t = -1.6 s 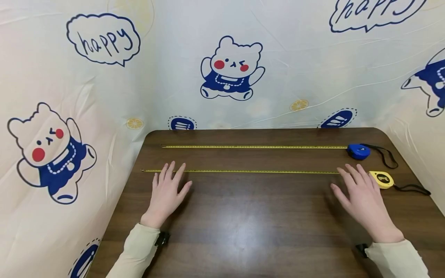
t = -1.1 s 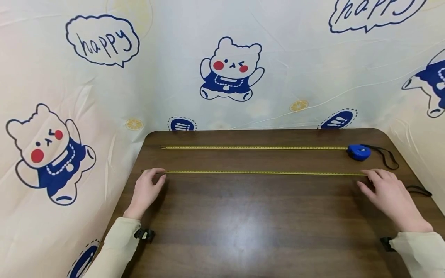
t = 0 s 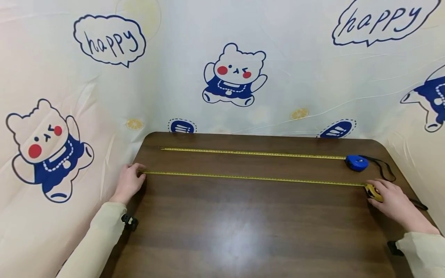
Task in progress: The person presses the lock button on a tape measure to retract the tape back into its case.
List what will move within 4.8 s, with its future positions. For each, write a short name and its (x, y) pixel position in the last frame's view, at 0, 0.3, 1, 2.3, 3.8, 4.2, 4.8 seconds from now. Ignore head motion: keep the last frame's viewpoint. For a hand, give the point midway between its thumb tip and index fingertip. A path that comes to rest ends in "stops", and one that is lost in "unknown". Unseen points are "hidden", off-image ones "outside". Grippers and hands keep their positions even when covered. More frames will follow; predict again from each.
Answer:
yellow tape measure: (374, 192) (376, 192) (378, 192) (382, 189) (375, 192) (369, 191) (358, 192)
left hand: (137, 173) (134, 174) (132, 173) (132, 172) (146, 177) (149, 177) (155, 177)
right hand: (363, 193) (364, 191) (365, 191) (369, 194) (367, 197) (361, 196) (350, 196)

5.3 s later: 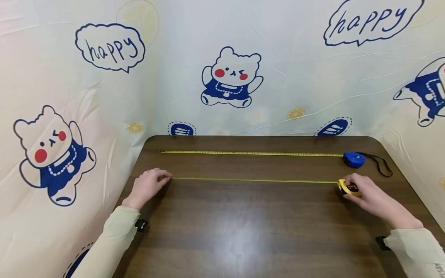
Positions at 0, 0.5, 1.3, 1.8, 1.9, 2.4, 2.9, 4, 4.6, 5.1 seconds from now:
yellow tape measure: (348, 188) (340, 188) (330, 188) (326, 188) (325, 188) (320, 189) (315, 190) (306, 190) (300, 191) (296, 192)
left hand: (163, 179) (170, 179) (180, 179) (185, 180) (186, 180) (193, 179) (201, 180) (217, 182) (226, 184) (235, 186)
right hand: (336, 192) (328, 192) (322, 193) (318, 194) (317, 194) (313, 194) (307, 195) (297, 195) (293, 195) (289, 196)

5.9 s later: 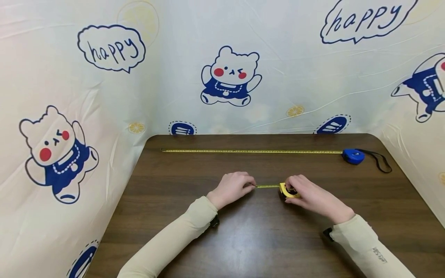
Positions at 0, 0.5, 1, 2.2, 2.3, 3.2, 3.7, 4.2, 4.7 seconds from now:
yellow tape measure: (288, 192) (281, 193) (279, 196) (317, 191) stops
left hand: (248, 188) (256, 190) (259, 193) (210, 187) (207, 185) (171, 170) (162, 155) (158, 151) (158, 156)
right hand: (281, 196) (276, 199) (273, 203) (304, 193) (304, 193) (326, 174) (338, 165) stops

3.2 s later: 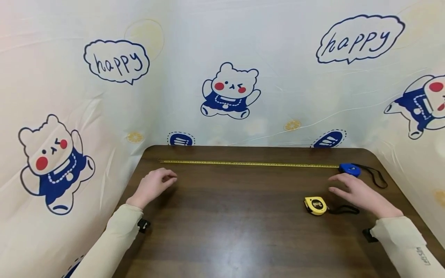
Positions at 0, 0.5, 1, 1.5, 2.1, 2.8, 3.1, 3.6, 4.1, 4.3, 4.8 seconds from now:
blue tape measure: (350, 170) (350, 170) (347, 171) (345, 173) (349, 175) (349, 177) (351, 178) (341, 173) (334, 171) (334, 172) (327, 172)
left hand: (169, 179) (160, 164) (156, 160) (156, 165) (151, 168) (150, 170) (149, 170) (158, 170) (167, 166) (170, 166) (178, 167)
right hand: (323, 186) (335, 177) (335, 172) (335, 176) (338, 179) (340, 181) (341, 182) (332, 180) (323, 171) (323, 171) (316, 170)

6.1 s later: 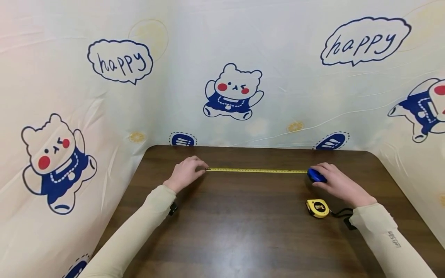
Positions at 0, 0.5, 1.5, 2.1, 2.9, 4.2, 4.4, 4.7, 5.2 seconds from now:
blue tape measure: (317, 176) (311, 175) (299, 177) (291, 180) (283, 183) (285, 184) stops
left hand: (200, 170) (208, 170) (229, 171) (241, 176) (253, 180) (262, 182) (262, 184) stops
right hand: (306, 177) (300, 177) (288, 178) (281, 181) (272, 184) (275, 185) stops

